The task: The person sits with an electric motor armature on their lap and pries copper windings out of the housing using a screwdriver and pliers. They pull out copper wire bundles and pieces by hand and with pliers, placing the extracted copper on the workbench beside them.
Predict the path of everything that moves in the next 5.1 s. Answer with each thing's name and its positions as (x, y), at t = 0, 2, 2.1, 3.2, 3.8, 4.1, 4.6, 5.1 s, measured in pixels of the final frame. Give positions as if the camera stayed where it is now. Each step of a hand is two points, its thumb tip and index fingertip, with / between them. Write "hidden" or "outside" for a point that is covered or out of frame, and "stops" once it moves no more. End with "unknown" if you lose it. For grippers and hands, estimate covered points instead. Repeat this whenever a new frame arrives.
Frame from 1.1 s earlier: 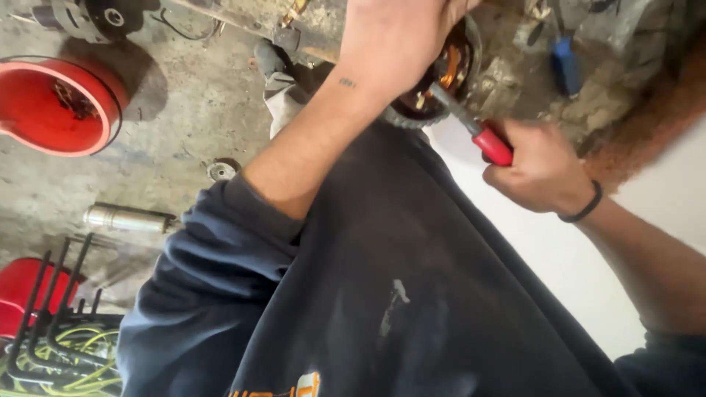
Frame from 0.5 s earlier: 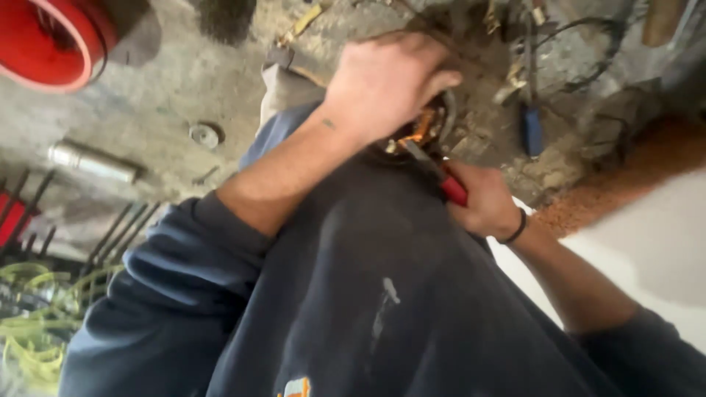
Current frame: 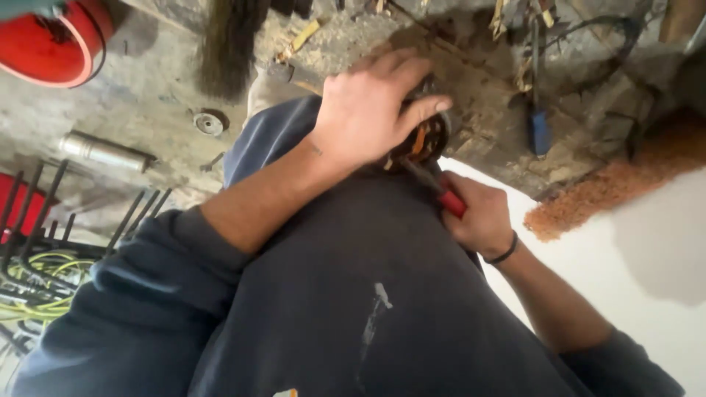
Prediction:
round metal motor housing: (408, 127) (389, 136) (388, 138) (383, 132) (391, 123) (399, 131) (408, 111) (401, 135)
red-handled pliers: (439, 191) (405, 203) (405, 203) hidden (430, 186) (445, 199) (451, 179) (446, 176)
copper winding bundle: (420, 138) (409, 146) (408, 145) (420, 141) (417, 129) (425, 132) (433, 116) (419, 146)
left hand: (444, 105)/(422, 68) (415, 102)/(394, 92) (415, 102)/(394, 92) (424, 100)/(417, 73) (429, 86)/(432, 77) (429, 110)/(438, 82) (429, 183)/(420, 150) (429, 160)/(428, 139)
right hand: (445, 205)/(440, 182) (429, 226)/(446, 203) (429, 227)/(444, 202) (408, 185)/(402, 167) (432, 232)/(412, 211) (461, 247)/(422, 225) (478, 219)/(452, 229) (467, 218)/(418, 180)

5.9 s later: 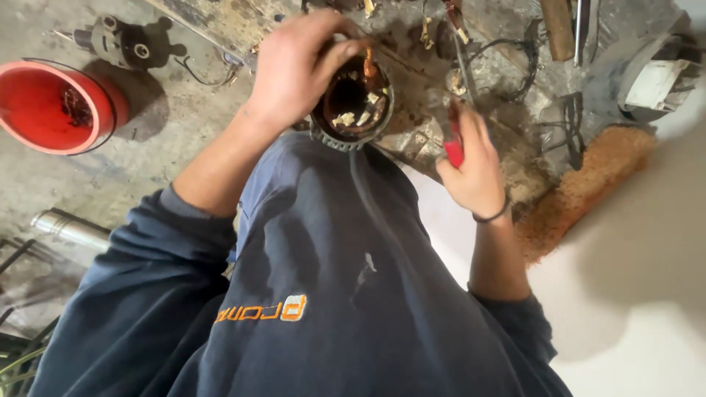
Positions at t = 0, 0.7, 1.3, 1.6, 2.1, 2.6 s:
round metal motor housing: (351, 100) (348, 91) (346, 76) (343, 81) (344, 87) (344, 76)
red-handled pliers: (451, 135) (416, 92) (400, 132) (394, 142) (396, 143) (401, 160)
copper winding bundle: (371, 68) (378, 53) (396, 76) (387, 87) (386, 101) (396, 123)
left hand: (359, 52)/(348, 33) (332, 95)/(306, 38) (355, 63)/(360, 5) (369, 44)/(341, 24) (375, 45)/(357, 36) (369, 44)/(357, 31)
right hand: (441, 161)/(452, 108) (432, 96)/(436, 63) (415, 164)/(415, 143) (409, 169)/(403, 145) (398, 172)/(402, 149) (408, 182)/(400, 157)

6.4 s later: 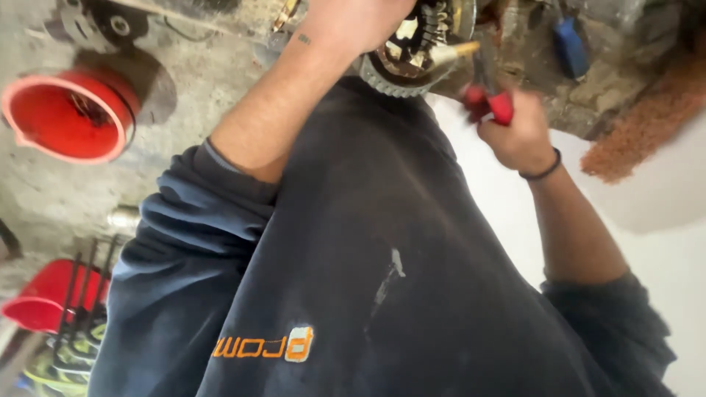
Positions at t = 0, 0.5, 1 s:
red-handled pliers: (488, 90) (500, 101) (609, 39)
copper winding bundle: (485, 39) (520, 44) outside
right hand: (476, 131)/(472, 107) (499, 99)/(501, 58) (582, 86)/(600, 36)

